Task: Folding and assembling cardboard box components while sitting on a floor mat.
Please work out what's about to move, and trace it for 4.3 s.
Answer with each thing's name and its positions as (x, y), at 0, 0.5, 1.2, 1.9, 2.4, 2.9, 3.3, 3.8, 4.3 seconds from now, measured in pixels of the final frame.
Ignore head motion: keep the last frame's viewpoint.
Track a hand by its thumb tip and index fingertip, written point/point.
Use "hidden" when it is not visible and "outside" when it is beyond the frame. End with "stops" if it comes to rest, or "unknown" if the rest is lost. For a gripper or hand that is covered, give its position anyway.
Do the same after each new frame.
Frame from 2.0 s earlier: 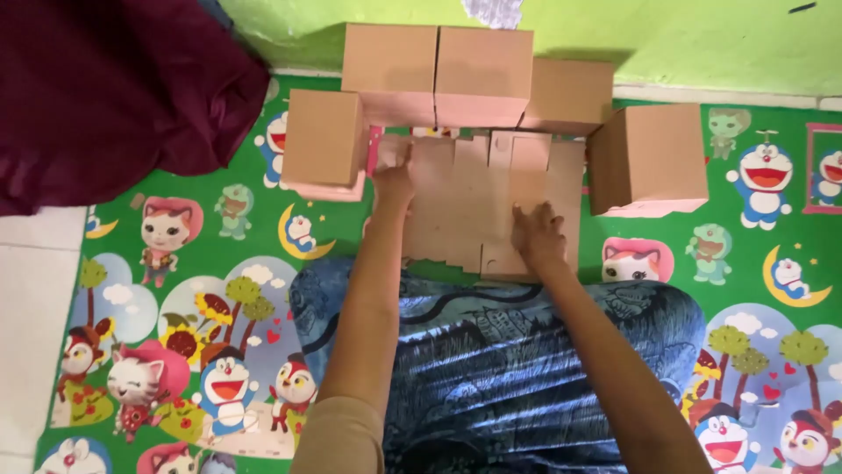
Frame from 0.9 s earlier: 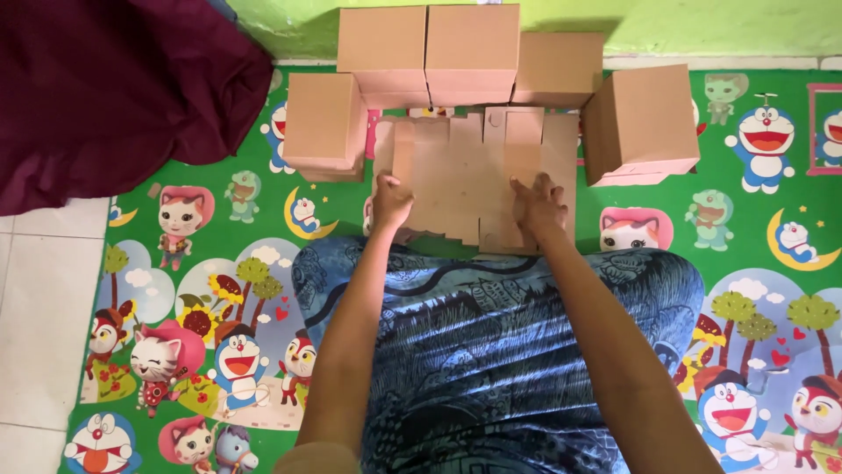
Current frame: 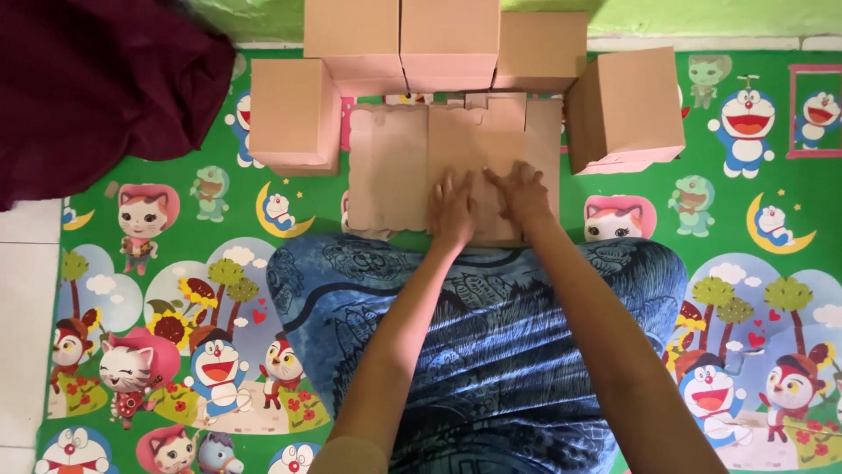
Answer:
flat die-cut cardboard box blank: (476, 169) (484, 171) (472, 167) (478, 165) (476, 161) (481, 151) (478, 150) (457, 159) (460, 164)
left hand: (471, 200)/(472, 173) (481, 141)/(483, 114) (467, 256)/(463, 221) (480, 215)/(463, 187) (475, 122)/(470, 97) (483, 208)/(481, 179) (494, 242)/(484, 236) (486, 246)/(483, 214) (486, 224)/(488, 197)
right hand: (505, 213)/(488, 169) (505, 215)/(487, 168) (502, 210)/(488, 170) (505, 211)/(490, 168) (503, 202)/(486, 160) (507, 192)/(493, 151) (491, 188)/(514, 164) (506, 221)/(527, 182) (554, 201)/(554, 208)

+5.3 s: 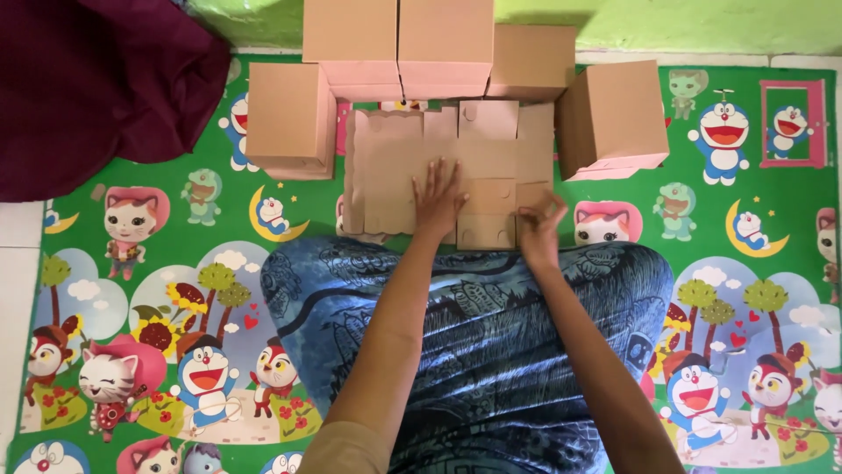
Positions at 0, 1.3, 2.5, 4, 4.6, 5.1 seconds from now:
left hand: (467, 194)/(458, 162) (466, 192)/(457, 160) (432, 233)/(461, 191) (442, 193)/(454, 182) (434, 208)/(452, 196) (404, 237)/(447, 200)
right hand: (525, 220)/(551, 193) (501, 234)/(523, 207) (493, 250)/(480, 213) (493, 255)/(482, 209) (472, 256)/(452, 206) (468, 253)/(445, 210)

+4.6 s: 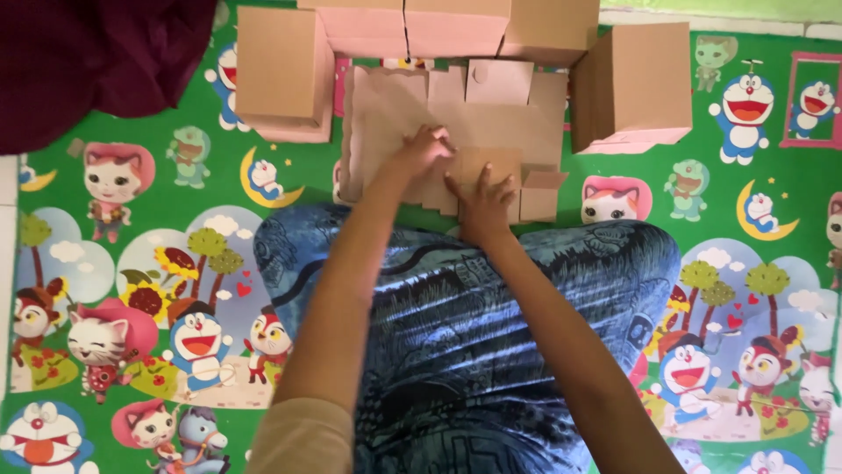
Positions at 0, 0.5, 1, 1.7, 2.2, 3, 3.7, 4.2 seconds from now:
left hand: (430, 171)/(449, 158) (397, 202)/(444, 164) (431, 159)/(439, 138) (406, 154)/(413, 135) (356, 176)/(368, 164) (358, 172)/(366, 169) (353, 179)/(356, 147) (341, 181)/(351, 145)
right hand: (468, 225)/(449, 171) (464, 221)/(441, 175) (460, 215)/(442, 164) (440, 201)/(418, 168) (421, 186)/(397, 171) (403, 185)/(381, 172) (403, 186)/(376, 171) (399, 192)/(374, 172)

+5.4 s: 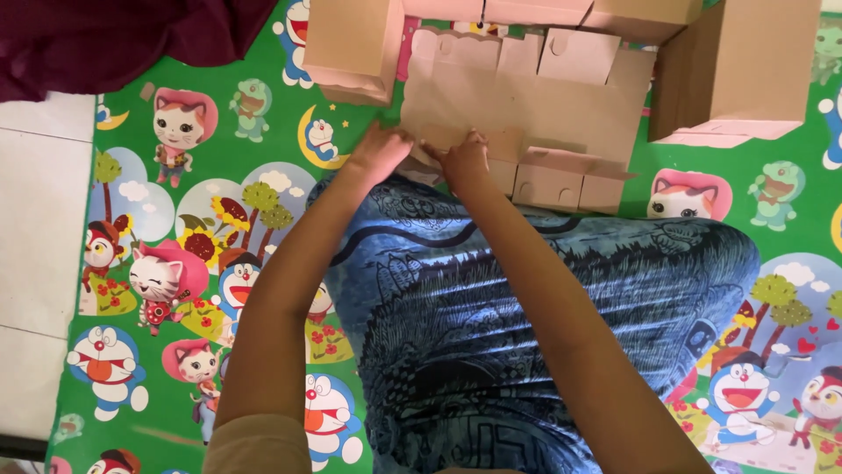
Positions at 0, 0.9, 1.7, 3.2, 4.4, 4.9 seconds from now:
flat die-cut cardboard box blank: (524, 113) (526, 111) (514, 123) stops
left hand: (400, 144)/(405, 146) (403, 130)/(405, 121) (524, 86)/(517, 62) (516, 128)/(519, 100) (511, 156)/(519, 117) (513, 154)/(519, 117)
right hand: (453, 170)/(427, 145) (444, 153)/(448, 158) (604, 133)/(597, 95) (579, 140)/(592, 110) (568, 138)/(599, 93) (556, 143)/(567, 88)

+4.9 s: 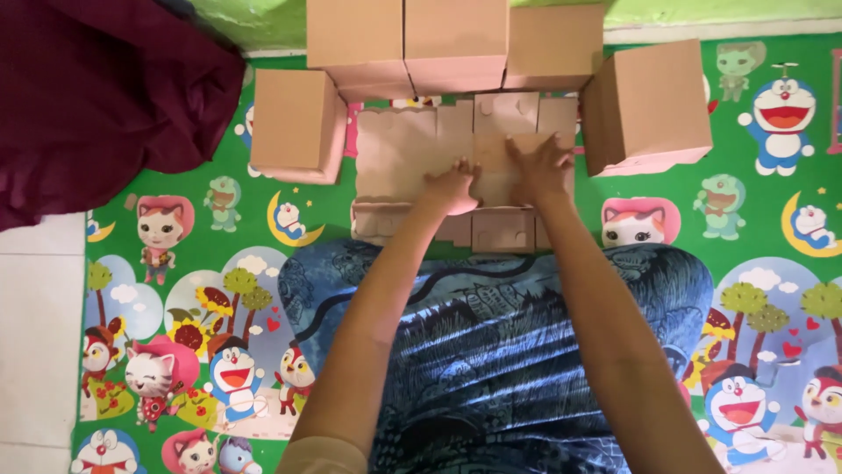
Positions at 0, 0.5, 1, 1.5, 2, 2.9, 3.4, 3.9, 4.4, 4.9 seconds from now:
flat die-cut cardboard box blank: (467, 169) (471, 180) (468, 181) (472, 175) (473, 175) (477, 171) (479, 176) (477, 175) (489, 178) (472, 167)
left hand: (473, 202)/(474, 167) (445, 145)/(440, 110) (429, 189)/(443, 159) (436, 197)/(448, 163) (440, 198)/(445, 160) (421, 175)/(417, 143) (424, 170)/(401, 139) (420, 167)/(385, 141) (441, 168)/(425, 158) (599, 200)/(588, 206)
right hand: (513, 185)/(514, 136) (524, 201)/(505, 147) (514, 191)/(503, 145) (492, 194)/(490, 138) (474, 179)/(484, 132) (445, 182)/(434, 136) (425, 175)/(416, 142) (447, 180)/(430, 143) (550, 237)/(543, 240) (508, 265)/(522, 243)

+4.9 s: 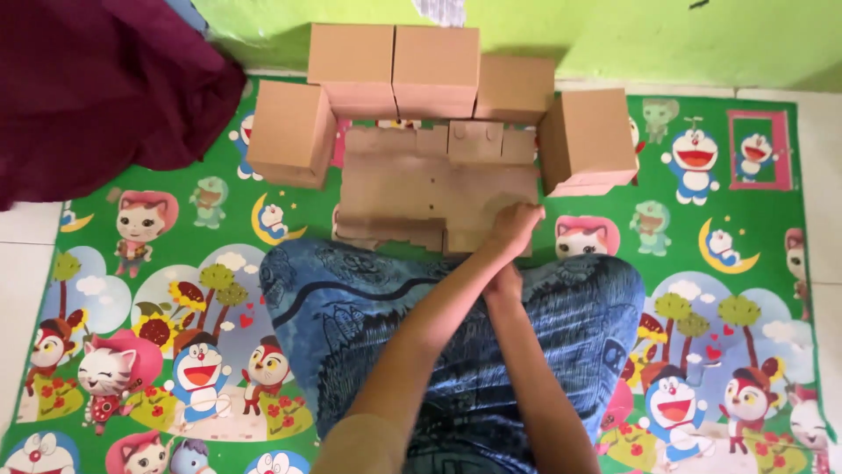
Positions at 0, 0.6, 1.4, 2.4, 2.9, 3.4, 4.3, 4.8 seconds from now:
flat die-cut cardboard box blank: (441, 188) (418, 235) (405, 268) (484, 222) (429, 209) (431, 217) (450, 211) (459, 211)
left hand: (546, 216)/(539, 222) (463, 298)/(459, 293) (455, 312)/(443, 293) (415, 274)/(414, 275) (484, 283)/(477, 263) (484, 291)/(477, 295) (474, 282)/(471, 274) (488, 248)/(487, 242)
right hand: (473, 276)/(485, 256) (475, 297)/(476, 294) (468, 318)/(467, 306) (567, 277)/(554, 268) (490, 257)/(497, 248) (507, 266)/(509, 266) (479, 279)/(479, 277) (493, 255)/(496, 252)

